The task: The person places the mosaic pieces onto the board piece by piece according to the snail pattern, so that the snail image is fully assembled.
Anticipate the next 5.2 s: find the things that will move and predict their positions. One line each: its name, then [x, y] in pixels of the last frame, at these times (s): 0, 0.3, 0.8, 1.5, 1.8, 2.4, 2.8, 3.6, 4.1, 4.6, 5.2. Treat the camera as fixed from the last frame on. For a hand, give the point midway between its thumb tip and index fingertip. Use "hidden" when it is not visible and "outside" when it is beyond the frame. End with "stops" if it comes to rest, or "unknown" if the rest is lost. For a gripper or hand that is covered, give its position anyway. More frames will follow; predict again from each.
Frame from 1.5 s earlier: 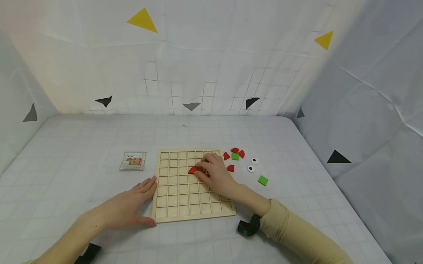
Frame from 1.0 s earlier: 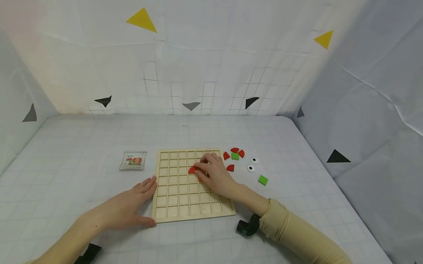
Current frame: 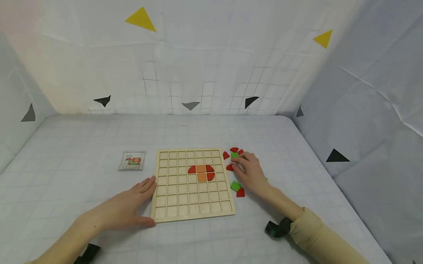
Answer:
red quarter-circle tile: [230, 168] [230, 168] [230, 168] [229, 167] [229, 167] [229, 166] [225, 166] [201, 175] [194, 177] stops
right hand: [236, 165] [239, 170] [238, 171] [233, 170] [233, 170] [233, 169] [229, 169] [206, 178] [199, 178] stops

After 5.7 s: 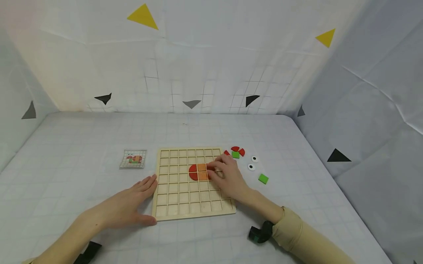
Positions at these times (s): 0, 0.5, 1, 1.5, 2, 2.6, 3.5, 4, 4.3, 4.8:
red quarter-circle tile: [242, 152] [242, 152] [242, 151] [240, 151] [240, 151] [238, 157] [216, 182] [214, 184] stops
right hand: [212, 169] [247, 154] [246, 153] [244, 152] [243, 152] [240, 160] [219, 185] stops

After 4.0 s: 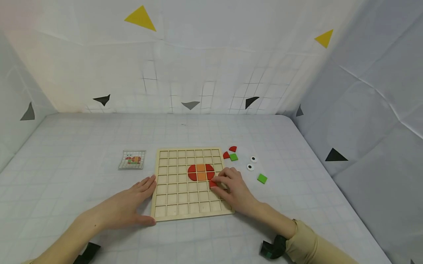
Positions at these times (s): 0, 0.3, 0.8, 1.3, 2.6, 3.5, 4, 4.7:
green square tile: [233, 157] [233, 157] [233, 157] [233, 157] [233, 155] [221, 168] [209, 180] [203, 184]
right hand: [215, 186] [215, 186] [215, 186] [220, 179] [239, 159] [227, 171] [215, 183] [209, 186]

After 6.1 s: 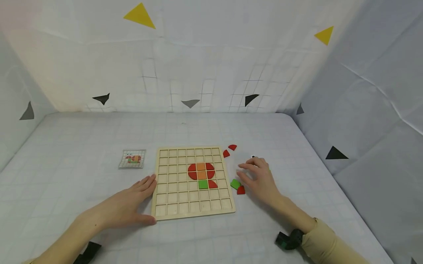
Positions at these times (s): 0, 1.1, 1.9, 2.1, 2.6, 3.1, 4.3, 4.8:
green square tile: [266, 171] [265, 171] [231, 172] [222, 174] [199, 185] [193, 185] stops
right hand: [242, 172] [272, 174] [237, 176] [228, 177] [205, 187] [198, 186] [235, 182] [244, 189]

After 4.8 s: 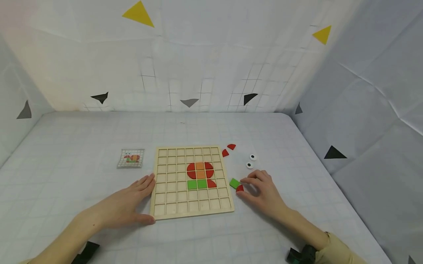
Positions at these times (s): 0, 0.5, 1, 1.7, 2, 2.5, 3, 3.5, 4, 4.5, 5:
red quarter-circle tile: [240, 188] [243, 181] [243, 180] [239, 176] [227, 178] [206, 184] [195, 185] [187, 185] [182, 185] stops
right hand: [243, 189] [249, 184] [247, 184] [244, 180] [233, 182] [212, 187] [201, 188] [192, 187] [188, 187] stops

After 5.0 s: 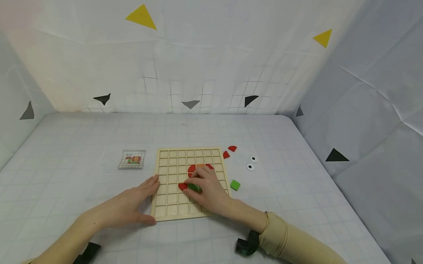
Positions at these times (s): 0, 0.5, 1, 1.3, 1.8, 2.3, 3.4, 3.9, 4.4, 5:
green square tile: [235, 185] [235, 185] [235, 185] [235, 184] [235, 184] [225, 180] [186, 187] [183, 179] stops
right hand: [189, 188] [207, 185] [239, 186] [242, 188] [240, 187] [231, 184] [191, 189] [189, 181] [187, 180] [190, 177]

